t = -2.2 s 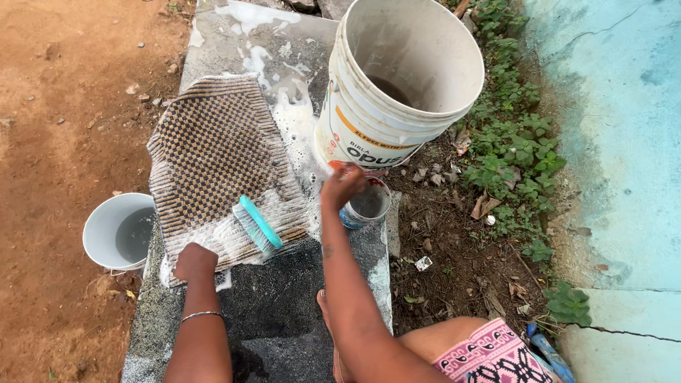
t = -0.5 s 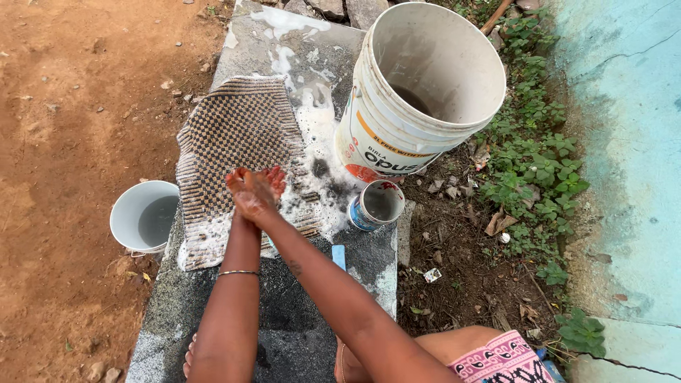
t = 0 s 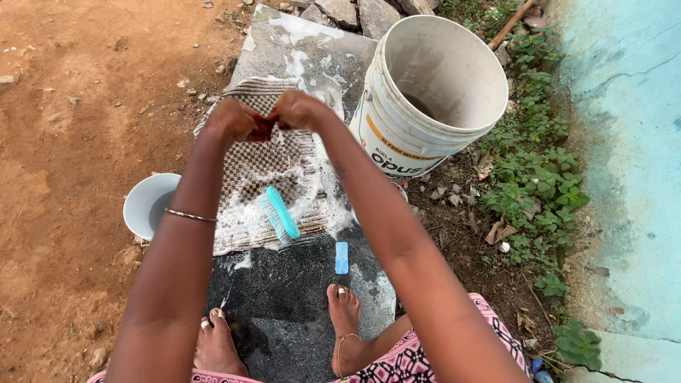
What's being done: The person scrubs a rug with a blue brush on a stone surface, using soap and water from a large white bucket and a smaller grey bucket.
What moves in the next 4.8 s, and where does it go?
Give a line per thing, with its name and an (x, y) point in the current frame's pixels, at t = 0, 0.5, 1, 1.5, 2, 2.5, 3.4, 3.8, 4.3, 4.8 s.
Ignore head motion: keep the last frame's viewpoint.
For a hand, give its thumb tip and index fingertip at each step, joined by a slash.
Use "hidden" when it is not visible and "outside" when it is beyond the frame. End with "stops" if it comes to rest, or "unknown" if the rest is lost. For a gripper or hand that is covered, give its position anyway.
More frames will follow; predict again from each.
turquoise scrub brush: (280, 214) (280, 214) (280, 214) (280, 214) (280, 214) (285, 216) (275, 212) (265, 206) (287, 194) (232, 193)
left hand: (259, 119)/(267, 125) (188, 189)/(184, 142) (187, 149)/(186, 140) (222, 327)/(212, 320) (221, 329)/(213, 318) (217, 330)/(210, 319) (217, 328)/(211, 316) (207, 317)/(200, 316) (192, 247)/(185, 213) (210, 279)/(209, 241)
right hand: (270, 109)/(270, 124) (306, 168)/(308, 162) (296, 135)/(288, 130) (304, 187)/(312, 174) (286, 202)/(292, 195) (281, 202)/(287, 195) (276, 225)/(293, 203) (270, 226)/(288, 208) (294, 217)/(306, 195) (256, 220)/(248, 190)

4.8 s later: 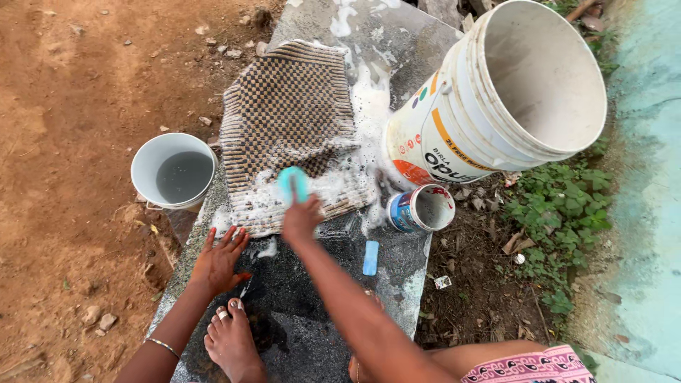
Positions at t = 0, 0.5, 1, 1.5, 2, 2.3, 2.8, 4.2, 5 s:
turquoise scrub brush: (294, 191) (352, 192) (369, 191) (338, 197) (275, 212) (374, 189) (336, 202) (343, 200) (356, 190)
brown checkered woven rug: (292, 140) (281, 142) (285, 138) (292, 147) (296, 137) (293, 145) (295, 151) (295, 151) (306, 138)
left hand: (250, 277)/(248, 234) (237, 293)/(242, 238) (236, 292)/(245, 239) (241, 297)/(252, 240) (247, 296)/(253, 240) (249, 294)/(253, 242) (277, 182)/(274, 155) (276, 193)/(280, 181) (243, 285)/(257, 231)
right hand: (297, 212)/(293, 179) (341, 207)/(339, 176) (359, 206)/(358, 175) (344, 213)/(332, 183) (296, 227)/(270, 200) (365, 202)/(372, 168) (336, 221)/(331, 187) (335, 215)/(343, 182) (341, 213)/(343, 179)

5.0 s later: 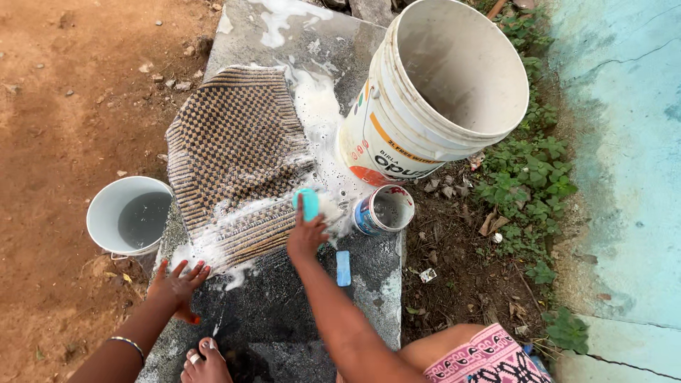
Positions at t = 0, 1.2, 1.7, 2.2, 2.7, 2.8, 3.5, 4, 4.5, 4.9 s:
turquoise scrub brush: (306, 210) (285, 228) (330, 214) (322, 210) (272, 220) (328, 202) (319, 193) (327, 199) (342, 214) (295, 216)
brown checkered woven rug: (243, 167) (242, 174) (250, 172) (240, 171) (245, 166) (242, 166) (256, 172) (258, 168) (266, 181) (262, 185)
left hand: (199, 328)/(210, 268) (189, 328)/(210, 276) (204, 318)/(214, 274) (203, 319)/(207, 278) (194, 320)/(208, 276) (192, 318)/(208, 276) (219, 288)/(216, 272) (225, 267)/(229, 260) (231, 299)/(236, 276) (217, 343)/(237, 289)
right hand: (299, 233)/(294, 199) (288, 247)/(275, 219) (320, 233)/(322, 198) (311, 229)/(308, 197) (280, 239)/(265, 209) (320, 220)/(319, 188) (318, 210)/(312, 178) (331, 218)/(324, 187) (344, 236)/(340, 200) (276, 239)/(289, 204)

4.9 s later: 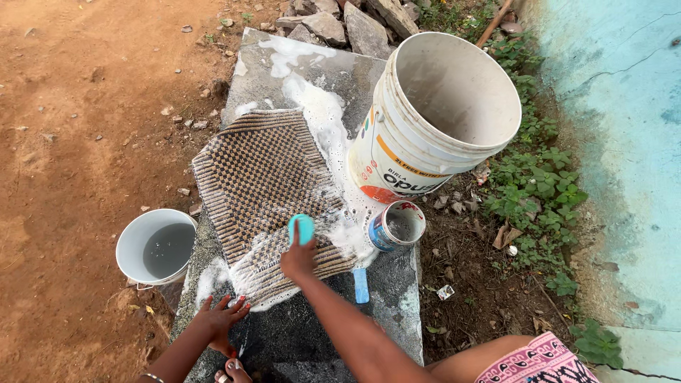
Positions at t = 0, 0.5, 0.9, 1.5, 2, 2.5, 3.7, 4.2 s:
turquoise scrub brush: (302, 234) (347, 218) (246, 267) (241, 270) (258, 255) (333, 211) (328, 203) (307, 200)
left hand: (234, 359)/(251, 307) (230, 365)/(243, 317) (227, 361)/(237, 322) (228, 351)/(240, 318) (224, 349)/(239, 321) (218, 353)/(240, 320) (278, 273)/(246, 259) (275, 259)/(246, 257)
right hand: (285, 257)/(296, 223) (339, 240)/(338, 206) (264, 282)/(236, 261) (262, 283)/(235, 263) (268, 272)/(259, 257) (323, 230)/(321, 199) (326, 223)/(323, 189) (312, 204)/(310, 182)

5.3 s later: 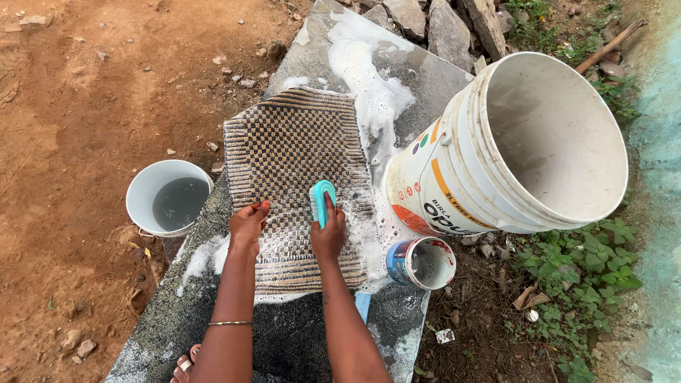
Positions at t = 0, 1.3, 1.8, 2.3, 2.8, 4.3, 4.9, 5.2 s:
small clump of wet lint: (259, 205) (79, 152) (143, 134) (184, 139) (199, 142) (274, 178) (241, 157) (211, 152)
left hand: (268, 204)/(267, 205) (70, 151)/(71, 149) (114, 135)/(123, 129) (178, 146)/(172, 133) (208, 151)/(194, 132) (271, 178)/(274, 155) (243, 169)/(243, 142) (204, 157)/(206, 139)
right hand: (319, 224)/(330, 193) (325, 233)/(335, 209) (326, 232)/(336, 208) (324, 231)/(336, 208) (324, 231)/(335, 207) (322, 228)/(334, 203) stops

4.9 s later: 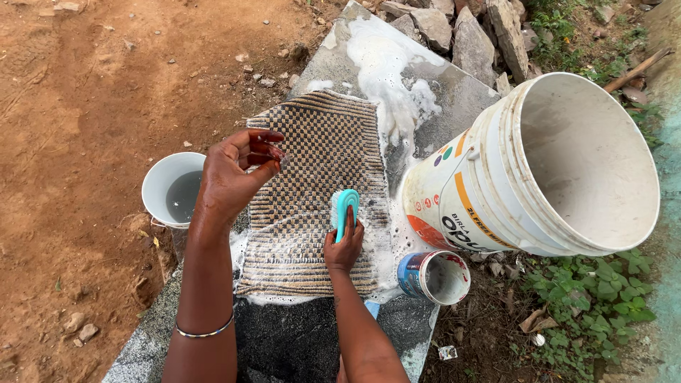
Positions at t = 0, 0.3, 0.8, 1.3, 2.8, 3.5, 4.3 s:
small clump of wet lint: (276, 153) (243, 146) (211, 145) hidden hidden hidden hidden
left hand: (276, 165)/(279, 139) (237, 150)/(240, 132) (210, 149)/(197, 132) (189, 141)/(140, 131) (165, 175)/(174, 189) (268, 259)/(231, 247) (282, 274)/(242, 250)
right hand: (338, 232)/(353, 207) (336, 232)/(350, 206) (336, 232)/(350, 207) (334, 232)/(349, 207) (332, 232)/(346, 209) (333, 222)/(349, 197) (331, 233)/(337, 201)

